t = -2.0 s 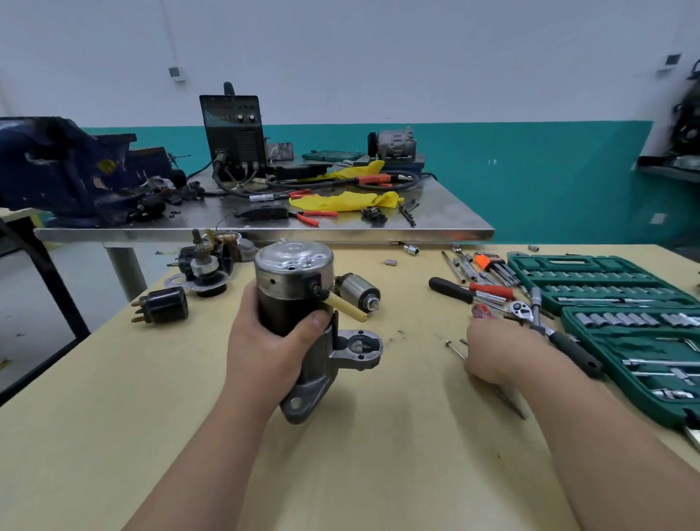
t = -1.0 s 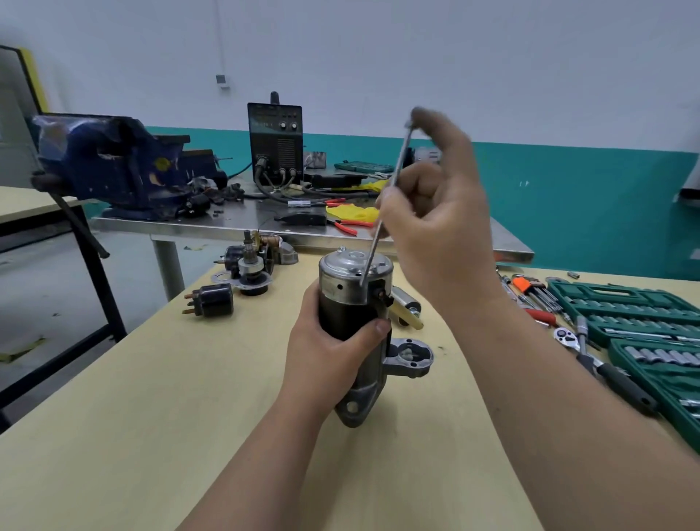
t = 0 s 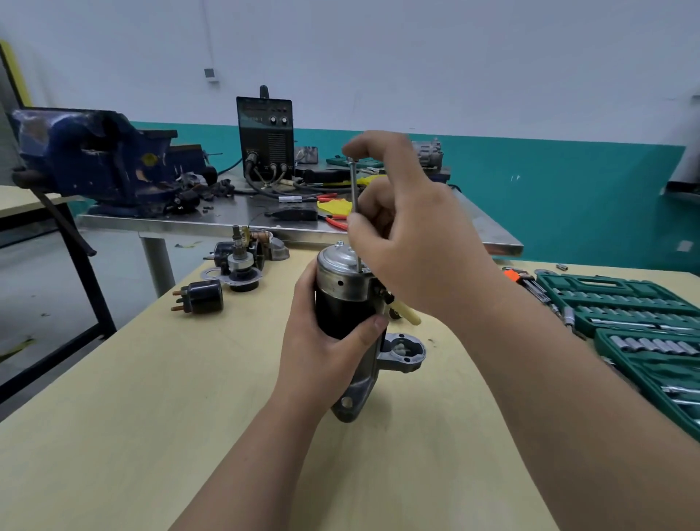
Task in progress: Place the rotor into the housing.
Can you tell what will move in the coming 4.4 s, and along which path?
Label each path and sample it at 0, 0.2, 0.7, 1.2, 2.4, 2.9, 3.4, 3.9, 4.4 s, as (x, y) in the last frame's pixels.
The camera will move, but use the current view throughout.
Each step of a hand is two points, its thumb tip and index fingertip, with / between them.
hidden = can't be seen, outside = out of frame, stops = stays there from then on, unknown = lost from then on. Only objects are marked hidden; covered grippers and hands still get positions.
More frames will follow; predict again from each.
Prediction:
starter motor housing with rotor: (353, 350) (353, 350) (356, 347) (351, 352) (412, 361) (380, 343) (378, 335) (367, 334) (367, 354)
silver end cap with yellow lead: (348, 273) (345, 273) (360, 270) (348, 270) (455, 298) (465, 288) (443, 244) (417, 232) (361, 268)
long steel through bolt: (357, 224) (354, 214) (388, 173) hidden (496, 399) (496, 396) (498, 341) (482, 318) (476, 313)
left hand: (386, 322)/(337, 256) (385, 320)/(336, 256) (384, 323)/(341, 255) (374, 329)/(332, 255) (431, 385)/(391, 295) (399, 363)/(355, 277) (403, 348)/(360, 265) (390, 336)/(349, 261) (396, 330)/(349, 257)
right hand: (358, 214)/(346, 148) (352, 213)/(340, 152) (390, 134)/(394, 88) (328, 304)/(322, 240) (491, 282)/(406, 301) (496, 260)/(432, 281) (469, 206)/(389, 248) (439, 182)/(395, 231) (326, 293)/(344, 225)

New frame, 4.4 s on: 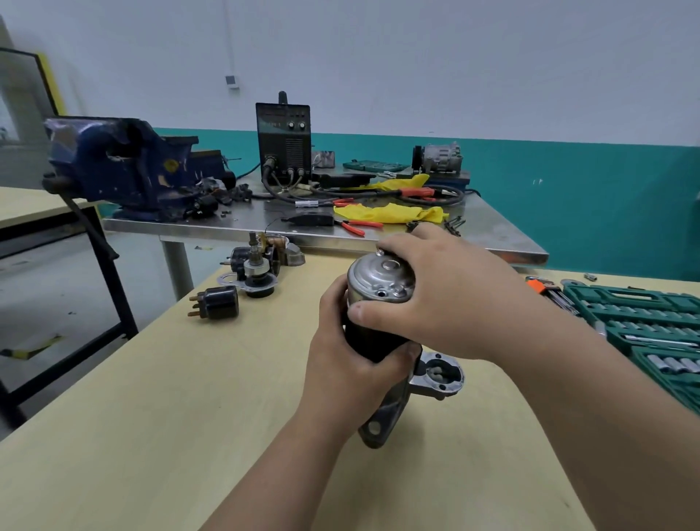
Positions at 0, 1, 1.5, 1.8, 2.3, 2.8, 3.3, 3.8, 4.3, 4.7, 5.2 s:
starter motor housing with rotor: (385, 372) (385, 361) (384, 363) (382, 360) (384, 361) (382, 360) (385, 358) (387, 356) (385, 356) (382, 345) (379, 344)
long steel through bolt: (505, 334) (493, 322) (469, 238) (430, 209) (431, 215) (396, 227) (398, 260) (400, 258) (400, 258) (392, 234) (378, 232)
left hand: (416, 348)/(368, 269) (408, 341)/(395, 289) (408, 339)/(375, 270) (407, 341)/(377, 272) (407, 341)/(381, 275) (408, 331)/(374, 267) (404, 330)/(376, 278) (407, 317)/(390, 280) (404, 325)/(389, 286) (401, 370)/(379, 309) (399, 364)/(377, 314)
right hand: (344, 309)/(363, 235) (375, 299)/(349, 245) (478, 148)/(450, 164) (462, 114)/(455, 134) (459, 118)/(449, 146) (387, 150)/(379, 195) (381, 222)/(366, 216) (381, 222)/(378, 225) (382, 218)/(378, 217) (370, 301)/(381, 235) (360, 291)/(379, 235)

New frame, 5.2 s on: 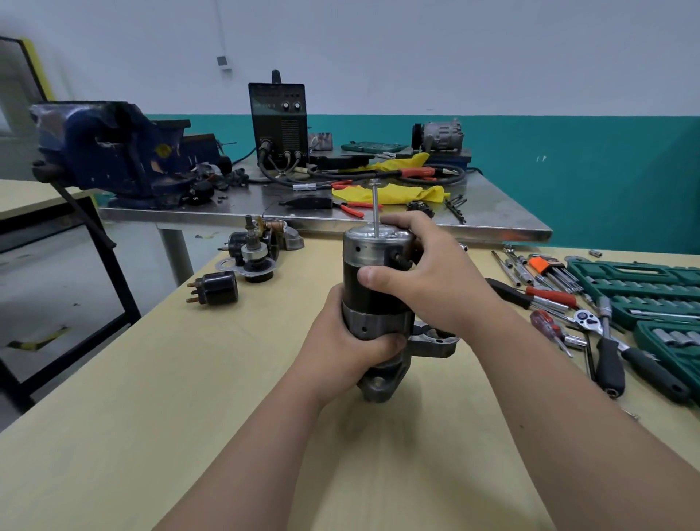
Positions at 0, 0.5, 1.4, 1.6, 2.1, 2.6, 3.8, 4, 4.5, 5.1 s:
starter motor housing with rotor: (378, 324) (380, 333) (385, 340) (387, 338) (386, 337) (390, 340) (385, 339) stops
silver end cap with yellow lead: (378, 247) (380, 255) (380, 261) (390, 260) (391, 260) (394, 260) (388, 262) stops
long steel through bolt: (375, 209) (381, 221) (396, 245) (400, 252) (398, 247) (403, 235) (399, 249) stops
left hand: (399, 344)/(376, 294) (408, 343)/(377, 290) (414, 348)/(383, 289) stops
right hand: (357, 270)/(376, 212) (359, 293)/(377, 215) (385, 223)/(363, 221) (380, 226)/(383, 239) (378, 221)/(397, 238) (383, 193)/(425, 215) (367, 225)/(406, 239) (380, 225)/(381, 239) (371, 229)/(382, 243) (367, 223)/(390, 247)

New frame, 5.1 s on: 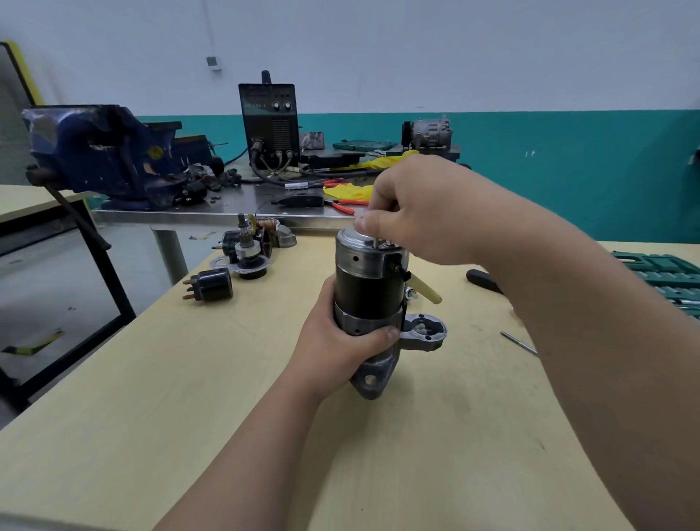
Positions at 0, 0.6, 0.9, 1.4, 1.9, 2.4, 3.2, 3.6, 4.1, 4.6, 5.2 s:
starter motor housing with rotor: (369, 325) (371, 324) (368, 326) (371, 325) (377, 324) (370, 324) (375, 333) (372, 331) (368, 337) (367, 347) (372, 346)
silver end cap with yellow lead: (371, 253) (371, 253) (370, 255) (375, 253) (379, 252) (367, 252) (379, 261) (373, 258) (368, 260) (358, 260) (372, 265)
long steel through bolt: (376, 243) (380, 243) (375, 243) (383, 242) hidden hidden hidden hidden (366, 244) (354, 246) (371, 251)
left hand: (396, 335)/(372, 279) (398, 334)/(373, 279) (395, 338)/(374, 283) (399, 338)/(377, 282) (405, 338)/(379, 281) (400, 333)/(372, 278) (399, 349)/(389, 290) (397, 348)/(384, 290) (392, 354)/(374, 293) (391, 362)/(374, 308) (397, 364)/(382, 309)
right hand: (349, 216)/(371, 237) (349, 218)/(381, 236) (355, 218)/(368, 237) (360, 219)/(397, 231) (373, 211)/(408, 220) (363, 209)/(392, 222) (365, 230)/(373, 239) (351, 231)/(374, 237) (348, 293)/(361, 212) (337, 290)/(337, 210) (371, 258)/(354, 223)

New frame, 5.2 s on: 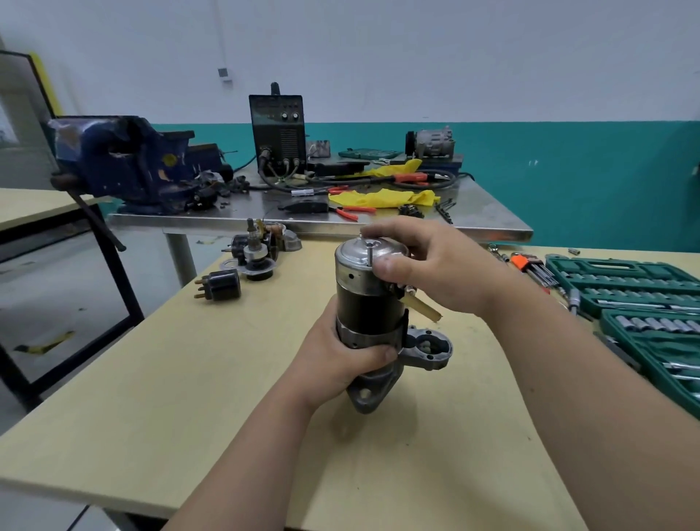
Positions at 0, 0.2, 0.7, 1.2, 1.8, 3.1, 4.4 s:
starter motor housing with rotor: (370, 340) (368, 340) (370, 348) (374, 347) (375, 349) (379, 345) (385, 342)
silver end cap with yellow lead: (370, 265) (368, 265) (368, 269) (368, 270) (370, 271) (373, 269) (389, 267)
left hand: (392, 356)/(380, 307) (391, 356)/(381, 305) (348, 248)/(362, 233) (391, 279)/(374, 231) (376, 276)/(370, 234) (367, 267)/(372, 235) (364, 253)/(384, 229)
right hand: (368, 258)/(354, 227) (367, 268)/(352, 230) (390, 232)/(356, 222) (350, 241)/(355, 249) (353, 241)/(360, 251) (351, 240)/(357, 250) (389, 207)/(365, 212)

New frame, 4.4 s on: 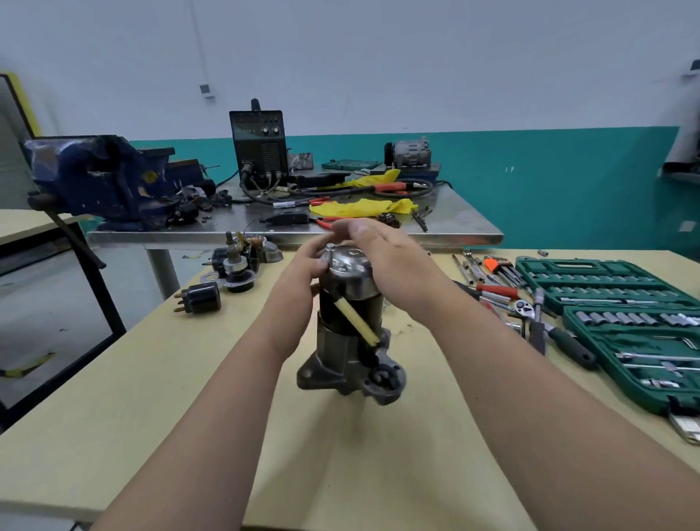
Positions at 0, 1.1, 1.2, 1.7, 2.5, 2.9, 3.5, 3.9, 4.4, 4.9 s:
silver end cap with yellow lead: (352, 274) (335, 270) (341, 271) (335, 271) (339, 273) stops
long steel through bolt: (330, 255) (328, 240) (334, 238) (331, 237) (333, 238) (334, 237) stops
long steel through bolt: hidden (428, 285) (422, 256) (353, 199) (340, 210) (344, 225) (344, 255) (346, 259) (341, 256) (340, 254)
left hand: (328, 261)/(347, 238) (356, 290)/(334, 238) (360, 295)/(341, 237) (359, 293)/(340, 237) (359, 293)/(339, 240) (360, 292)/(342, 237) (356, 292)/(346, 249) (355, 294)/(342, 251) stops
right hand: (348, 218)/(329, 223) (414, 262)/(399, 252) (401, 240)/(379, 228) (350, 217)/(337, 235) (340, 222)/(338, 192) (339, 196)/(326, 173) (343, 227)/(326, 213) (343, 220)/(331, 206) (329, 225)/(330, 226) (342, 218)/(332, 227)

